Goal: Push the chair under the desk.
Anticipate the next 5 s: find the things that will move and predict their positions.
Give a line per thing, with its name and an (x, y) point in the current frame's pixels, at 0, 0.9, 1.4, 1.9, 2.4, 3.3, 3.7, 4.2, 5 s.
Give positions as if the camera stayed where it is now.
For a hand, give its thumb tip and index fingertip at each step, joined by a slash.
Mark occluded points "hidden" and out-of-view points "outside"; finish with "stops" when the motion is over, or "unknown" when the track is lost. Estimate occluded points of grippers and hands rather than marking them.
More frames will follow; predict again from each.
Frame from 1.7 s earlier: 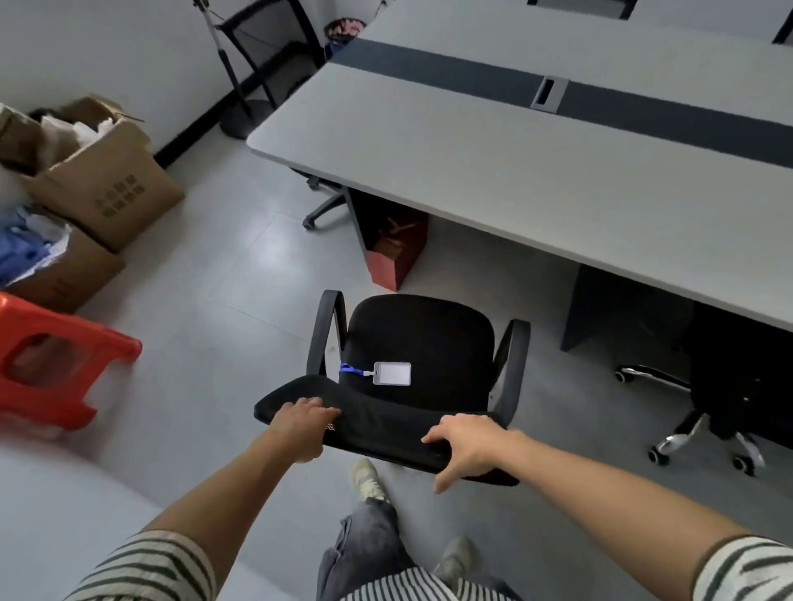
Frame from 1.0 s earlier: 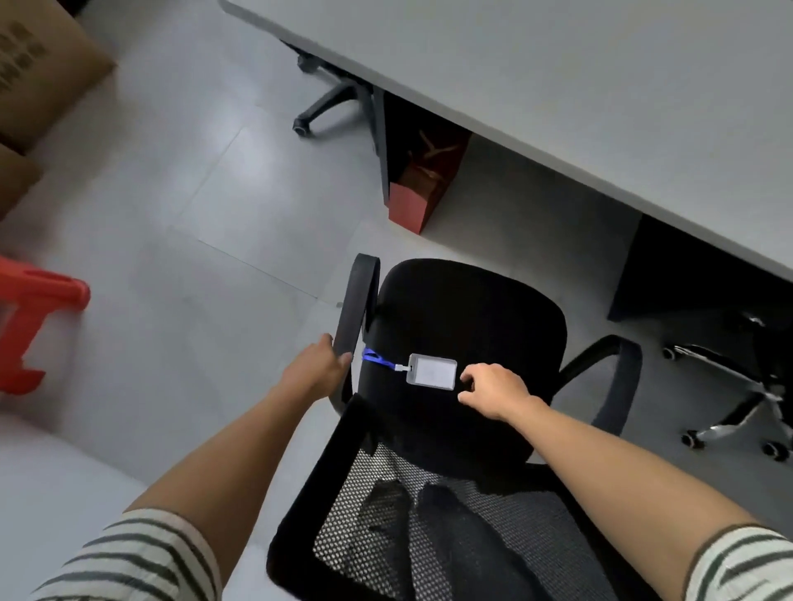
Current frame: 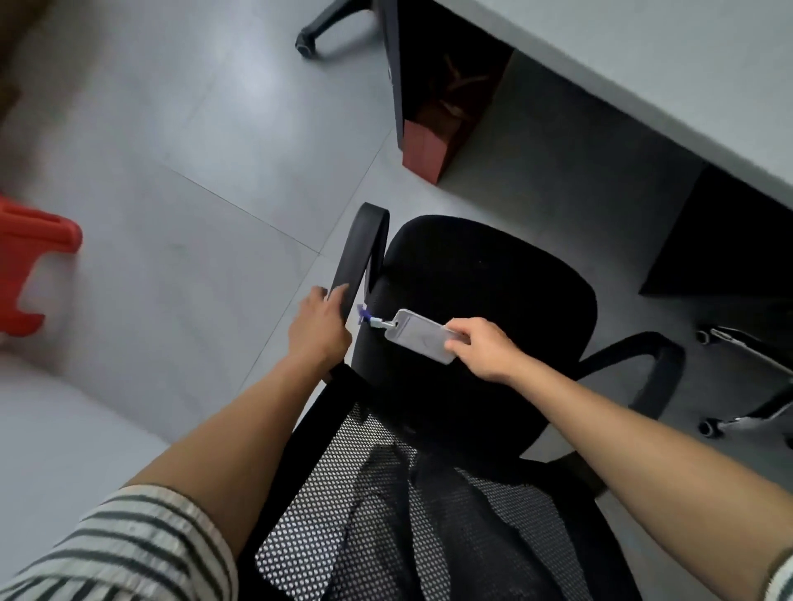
black mesh office chair: (465, 384) (480, 520) (476, 538) (613, 401) (724, 262) (735, 194) (518, 232) stops
ID badge with blue lanyard: (419, 335) (296, 474) (282, 537) (493, 402) (652, 189) (767, 28) outside outside outside
left hand: (337, 322)/(343, 286) (308, 532)/(261, 543) outside/(280, 599) (488, 491)/(437, 437) (651, 246)/(589, 233) outside outside outside outside
right hand: (446, 344)/(438, 345) (481, 588)/(486, 563) outside (687, 571)/(671, 493) outside/(780, 307) (770, 175)/(776, 46) outside outside outside

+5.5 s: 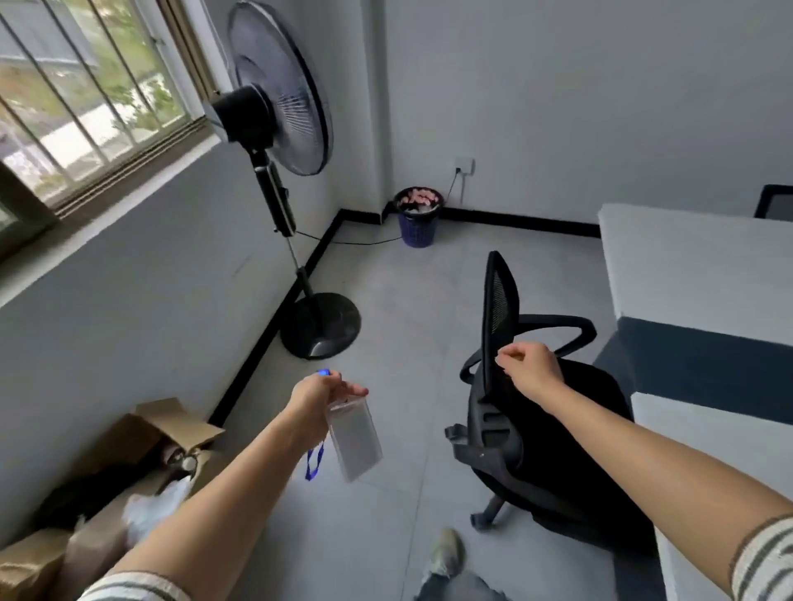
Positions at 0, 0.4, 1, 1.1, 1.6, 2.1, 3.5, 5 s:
black mesh office chair: (545, 415) (539, 379) (526, 366) (509, 354) (439, 378) (404, 407) (545, 383) hidden
ID badge with blue lanyard: (352, 436) (392, 318) (414, 268) (410, 264) (333, 286) (280, 325) (474, 283) (607, 110)
left hand: (343, 393)/(339, 383) (407, 290)/(416, 291) (458, 250)/(449, 258) (459, 250)/(445, 256) (377, 296)/(370, 285) (336, 322)/(321, 318) (525, 277)/(513, 285) (639, 95)/(634, 105)
right hand: (496, 358)/(495, 360) (472, 311)/(503, 311) (469, 330)/(484, 317) (456, 333)/(470, 317) (371, 360)/(388, 344) (335, 401)/(351, 396) (497, 338)/(527, 352) (649, 143)/(660, 147)

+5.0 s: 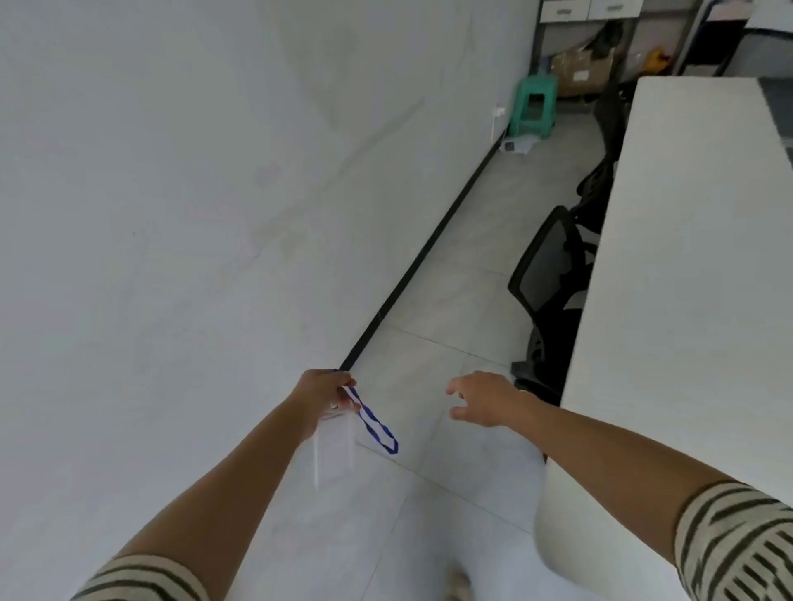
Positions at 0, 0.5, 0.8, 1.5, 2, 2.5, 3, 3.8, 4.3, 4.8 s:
black mesh office chair: (551, 297) (551, 297) (551, 297) (549, 279) (552, 311) (504, 319) (473, 328) (543, 339) (559, 344) (569, 353)
ID badge with blue lanyard: (335, 446) (353, 288) (384, 223) (482, 183) (495, 188) (459, 204) (427, 211) (519, 210) (520, 202) (531, 147)
left hand: (350, 379)/(351, 387) (378, 257)/(378, 260) (412, 206)/(408, 205) (512, 172)/(513, 175) (526, 190)/(523, 187) (479, 217)/(480, 212) (442, 222)/(447, 221) (512, 210)/(517, 212) (551, 204)/(545, 207) (560, 143)/(558, 140)
right hand: (449, 412)/(448, 388) (456, 286)/(462, 277) (486, 247)/(496, 243) (528, 233)/(552, 239) (516, 261)/(521, 267) (440, 276)/(451, 277) (401, 277)/(414, 280) (483, 269)/(495, 273) (516, 262)/(529, 269) (588, 180)/(603, 187)

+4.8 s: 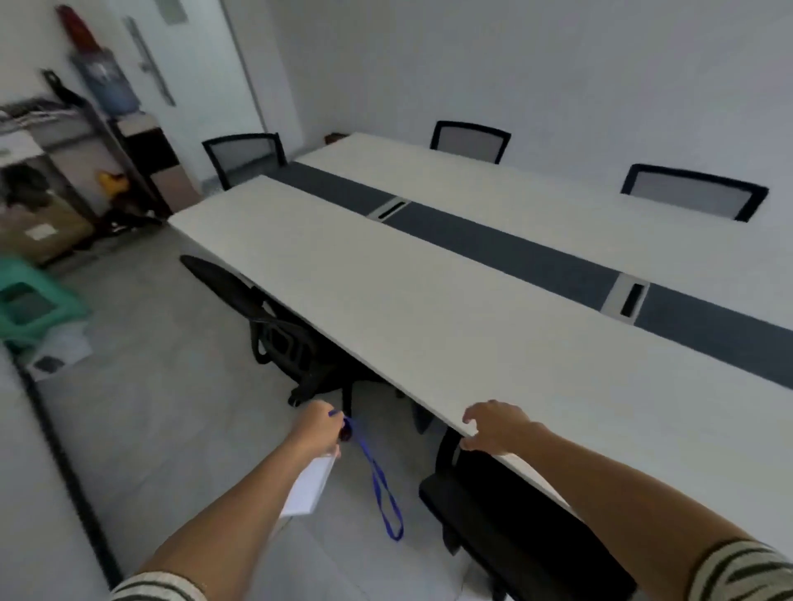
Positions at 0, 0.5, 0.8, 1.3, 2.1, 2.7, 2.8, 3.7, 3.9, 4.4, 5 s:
black mesh office chair: (285, 335) (285, 335) (285, 335) (286, 337) (278, 346) (267, 378) (268, 383) (247, 357) (242, 338) (232, 304) (206, 279)
ID badge with blue lanyard: (310, 483) (139, 434) (83, 391) (116, 313) (139, 302) (91, 373) (81, 390) (102, 360) (121, 329) (145, 285) (119, 248)
left hand: (337, 427)/(337, 431) (161, 378)/(152, 383) (106, 344)/(101, 345) (141, 279)/(136, 282) (175, 267)/(169, 282) (133, 339)/(123, 346) (128, 352)/(118, 360) (140, 316)/(133, 330) (151, 289)/(146, 302) (181, 257)/(168, 266) (146, 229)/(133, 228)
right hand: (461, 442)/(463, 420) (268, 368)/(276, 351) (208, 337)/(217, 325) (212, 299)/(228, 285) (208, 312)/(216, 304) (178, 381)/(182, 365) (175, 397)/(179, 378) (171, 354)/(186, 355) (181, 325)/(194, 326) (211, 289)/(223, 290) (168, 237)/(193, 245)

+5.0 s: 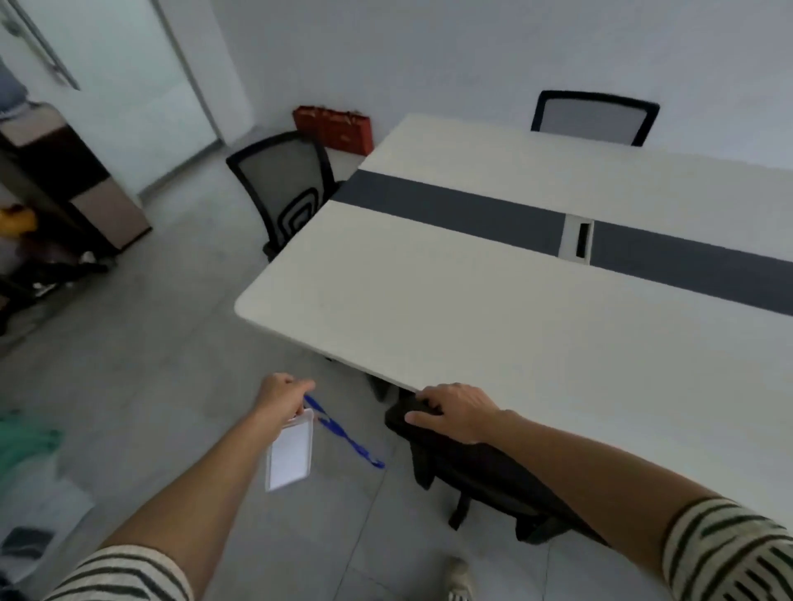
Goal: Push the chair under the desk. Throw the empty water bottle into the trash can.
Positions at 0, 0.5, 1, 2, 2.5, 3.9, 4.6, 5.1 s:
black mesh office chair: (489, 471) (329, 383) hidden hidden hidden hidden hidden hidden
ID badge with blue lanyard: (290, 451) (95, 418) outside outside outside outside outside outside
left hand: (310, 386)/(301, 400) (63, 377)/(65, 373) outside outside outside outside outside outside
right hand: (405, 413)/(416, 399) (180, 357)/(202, 360) (7, 320)/(21, 321) outside outside outside outside outside

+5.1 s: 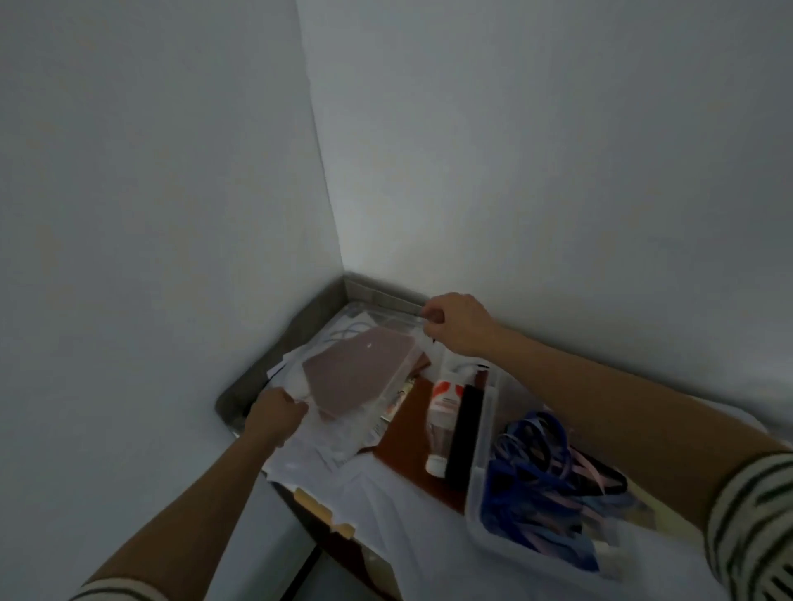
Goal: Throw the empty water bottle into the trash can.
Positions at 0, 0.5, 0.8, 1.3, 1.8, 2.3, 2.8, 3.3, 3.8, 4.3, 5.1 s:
clear plastic storage box: (582, 496) (582, 496) (582, 496) (582, 496) (582, 496) (582, 496) (589, 486) (586, 487) (596, 504) outside outside
clear plastic box lid: (351, 372) (341, 367) (353, 357) (550, 434) (621, 482) (606, 470) (600, 466) (596, 469) (611, 495) outside outside
left hand: (301, 406)/(293, 413) (280, 407)/(258, 410) (281, 385)/(262, 394) (420, 414)/(429, 403) (517, 400)/(496, 371) (504, 394)/(467, 381) (499, 386)/(480, 394) (506, 386)/(482, 395) (470, 410)/(479, 438) (133, 590)/outside outside
right hand: (423, 326)/(423, 315) (407, 321)/(417, 326) (433, 287)/(445, 292) (668, 372)/(691, 410) outside (773, 497)/(783, 497) (758, 481)/(766, 499) (755, 482)/(778, 501) (790, 505)/(789, 491) (514, 571)/(544, 519) outside

